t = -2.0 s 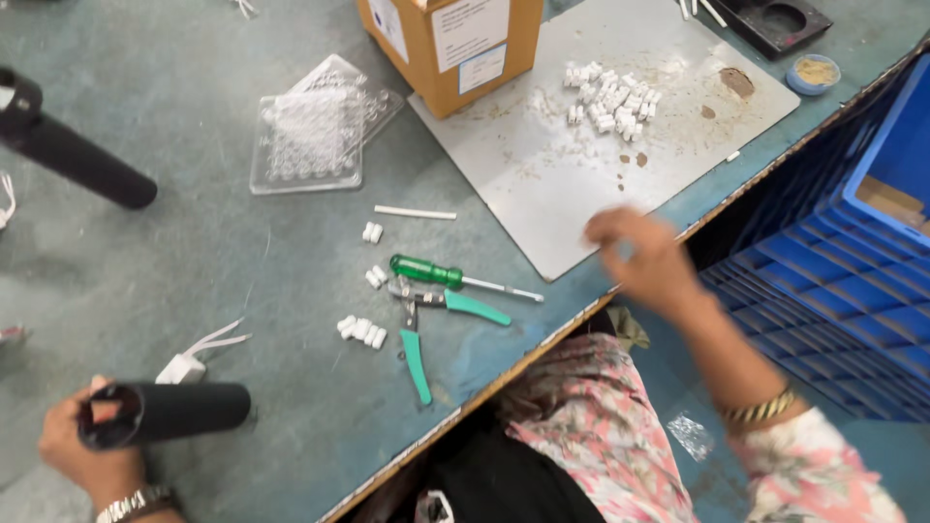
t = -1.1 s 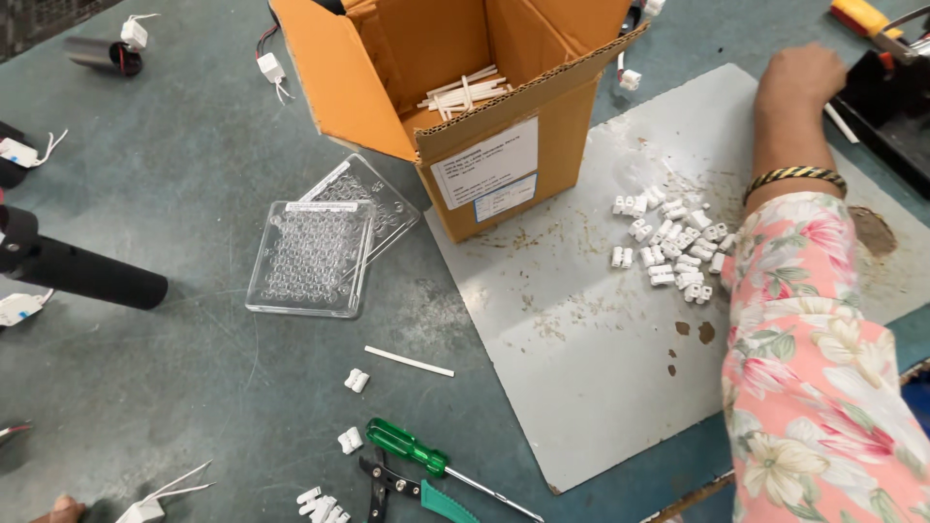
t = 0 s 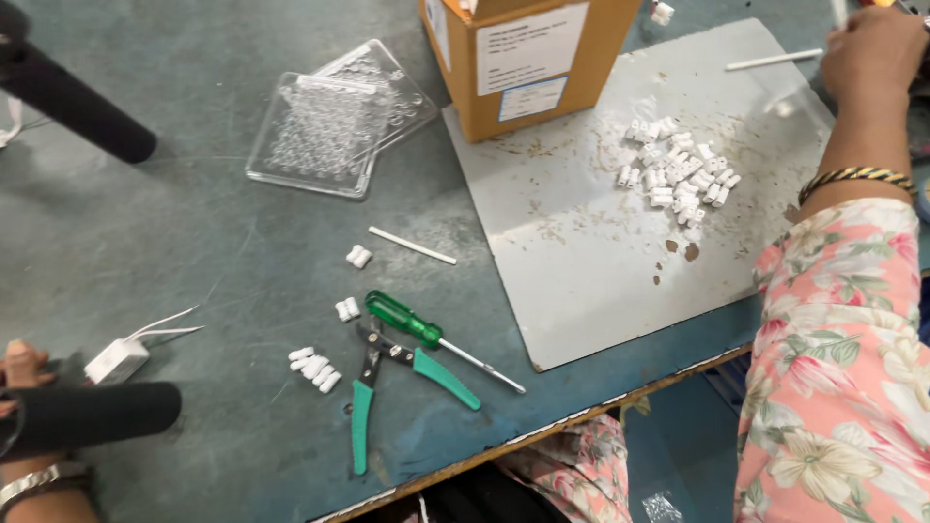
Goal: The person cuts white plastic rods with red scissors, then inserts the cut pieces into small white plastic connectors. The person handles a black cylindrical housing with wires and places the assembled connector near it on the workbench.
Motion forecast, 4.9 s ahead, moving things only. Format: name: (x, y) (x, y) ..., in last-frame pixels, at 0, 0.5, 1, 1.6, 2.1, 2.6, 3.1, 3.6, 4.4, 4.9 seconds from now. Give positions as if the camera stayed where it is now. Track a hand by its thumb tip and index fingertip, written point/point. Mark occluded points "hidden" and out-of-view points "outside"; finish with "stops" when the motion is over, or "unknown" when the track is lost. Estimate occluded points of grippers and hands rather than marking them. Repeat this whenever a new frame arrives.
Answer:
black cylindrical housing: (90, 417) (63, 420) (80, 398) stops
red-handled scissors: hidden hidden hidden hidden hidden outside outside outside (176, 454) (209, 461)
white plastic rod: (838, 13) (714, 47) (572, 86) (392, 151) (251, 203) (472, 207) (393, 320) (409, 362) (250, 463) outside
white plastic rod: (773, 60) hidden hidden (225, 337) (308, 313) stops
white plastic rod: hidden hidden hidden hidden (259, 340) (299, 370) stops
left hand: (72, 313)/(71, 338) (45, 285)/(54, 321) outside/(8, 319) (28, 416)/(74, 409) (110, 415)/(111, 404) outside outside outside (276, 438)/(278, 417) outside/(93, 514)

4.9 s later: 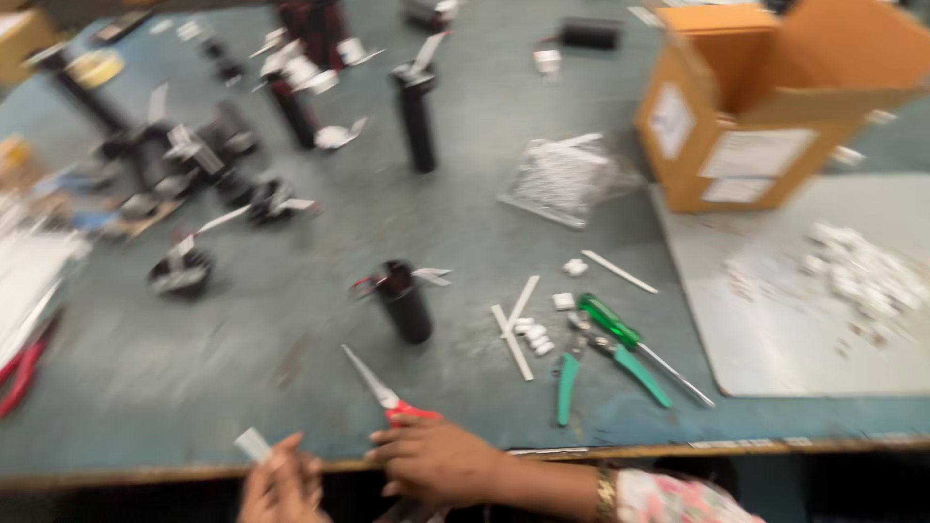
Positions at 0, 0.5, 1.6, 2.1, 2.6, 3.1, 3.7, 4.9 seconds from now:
red-handled scissors: (392, 404) (439, 393) (511, 406) (584, 401) (543, 418) stops
white plastic rod: (259, 450) (407, 387) (489, 406) (451, 345) (506, 380) (502, 384) (492, 400) (489, 402)
left hand: (283, 430)/(294, 418) (417, 401)/(405, 396) (462, 423)/(449, 407) (439, 380)/(450, 356) (485, 399)/(500, 380) (475, 404)/(504, 379) (465, 417)/(494, 395) (483, 415)/(488, 395)
right hand: (390, 499)/(387, 473) (482, 400)/(466, 377) (505, 424)/(497, 410) (606, 441)/(565, 426) (570, 481)/(539, 444) (568, 462)/(549, 438) (573, 471)/(545, 437) (562, 488)/(553, 445)

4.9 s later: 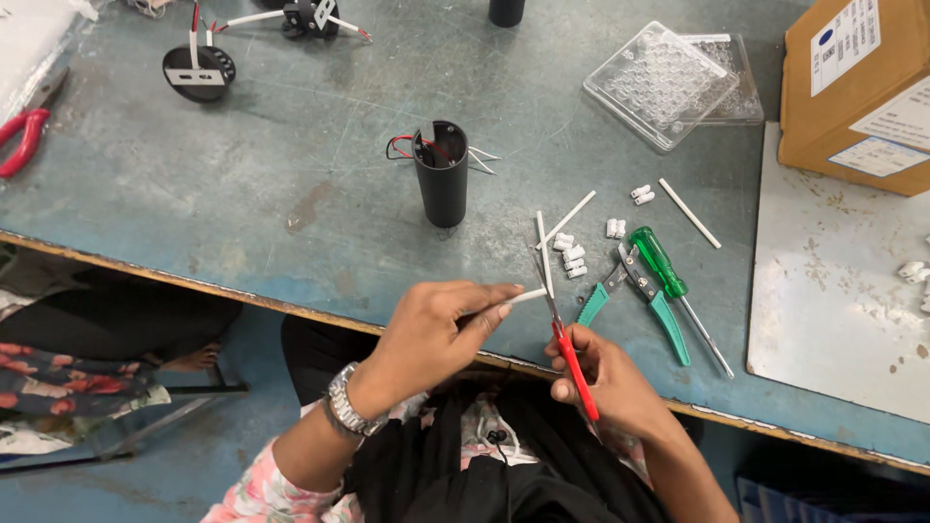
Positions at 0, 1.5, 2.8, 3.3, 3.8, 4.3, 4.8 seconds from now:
left hand: (503, 312)/(512, 294) (507, 317)/(526, 295) (538, 298)/(535, 292) (540, 303)/(541, 298) (540, 300)/(538, 299) stops
right hand: (550, 395)/(551, 356) (544, 403)/(543, 367) (546, 391)/(540, 349) (556, 406)/(533, 351) (551, 402)/(538, 356) (542, 402)/(545, 374) (546, 400)/(546, 377)

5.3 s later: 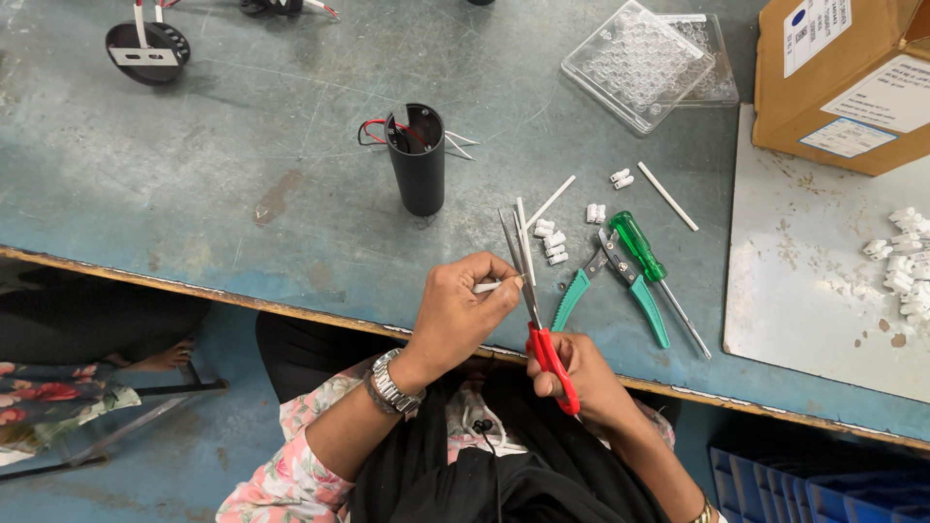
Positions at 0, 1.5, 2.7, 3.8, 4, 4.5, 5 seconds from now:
red-handled scissors: (535, 327) (661, 300) (705, 317) (561, 323) (559, 319) (554, 322) (549, 325)
white plastic rod: (490, 286) (531, 294) (556, 297) (541, 280) (531, 276) (538, 276) (530, 279)
left hand: (517, 284)/(515, 285) (518, 280)/(526, 273) (525, 309)/(532, 293) (498, 270)/(531, 276) (502, 250)/(533, 275) (521, 285)/(532, 285) (511, 285)/(519, 276)
right hand: (539, 388)/(530, 362) (570, 323)/(595, 303) (611, 329)/(622, 304) (554, 383)/(543, 351) (550, 378)/(541, 348) (542, 376)/(539, 352) (539, 381)/(538, 360)

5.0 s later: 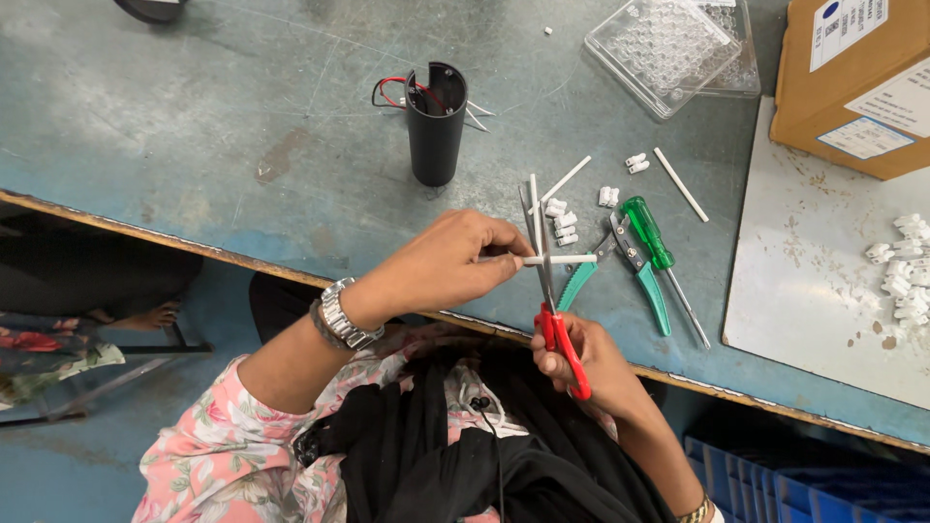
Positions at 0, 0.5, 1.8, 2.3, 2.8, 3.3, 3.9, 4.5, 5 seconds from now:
white driver module with wires: hidden hidden hidden hidden hidden hidden hidden (411, 106) outside
red-handled scissors: (549, 307) (542, 308) (573, 315) (564, 312) (564, 311) (572, 316) (603, 253) (582, 218) (582, 218)
white plastic rod: (538, 260) (533, 261) (562, 263) (551, 265) (549, 264) (559, 268) (375, 82) (315, 161) (292, 201)
left hand: (519, 264)/(526, 256) (517, 266)/(519, 258) (551, 262)/(554, 273) (544, 264)/(546, 277) (542, 264)/(546, 276) (550, 269)/(554, 280) (379, 67)/(399, 70) (318, 169)/(327, 161) (302, 218)/(310, 195)
right hand: (537, 361)/(536, 340) (527, 362)/(527, 342) (546, 362)/(542, 351) (544, 359)/(533, 342) (544, 360)/(536, 350) (547, 365)/(540, 351) (600, 313)/(623, 265) (552, 146)/(559, 134) outside

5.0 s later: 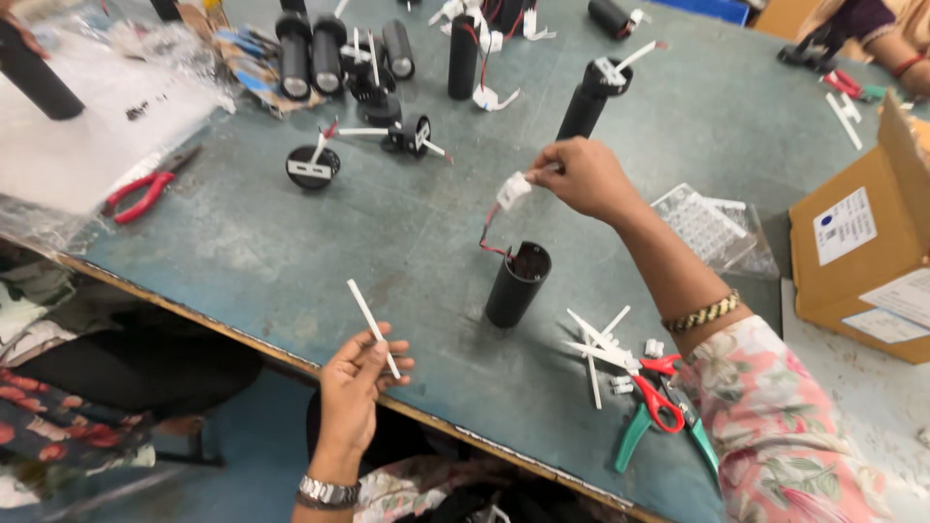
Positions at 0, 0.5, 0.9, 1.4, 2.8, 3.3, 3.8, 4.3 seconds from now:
white driver module with wires: (513, 190) (542, 323) (570, 339) (629, 318) (603, 349) (600, 346) (601, 352) (616, 357)
white plastic rod: (373, 328) (418, 302) (648, 273) (712, 296) (688, 254) (676, 278) (655, 265) (643, 291)
left hand: (380, 344)/(388, 324) (435, 351)/(431, 305) (618, 333)/(613, 313) (660, 336)/(646, 326) (608, 318)/(612, 324) (597, 311)/(605, 312) (604, 322)/(610, 323) (610, 360)/(618, 348)
right hand: (527, 181)/(532, 176) (594, 341)/(600, 332) (621, 334)/(617, 331) (659, 323)/(647, 321) (663, 286)/(682, 235) (649, 314)/(655, 285) (626, 309)/(634, 281) (614, 337)/(618, 315)

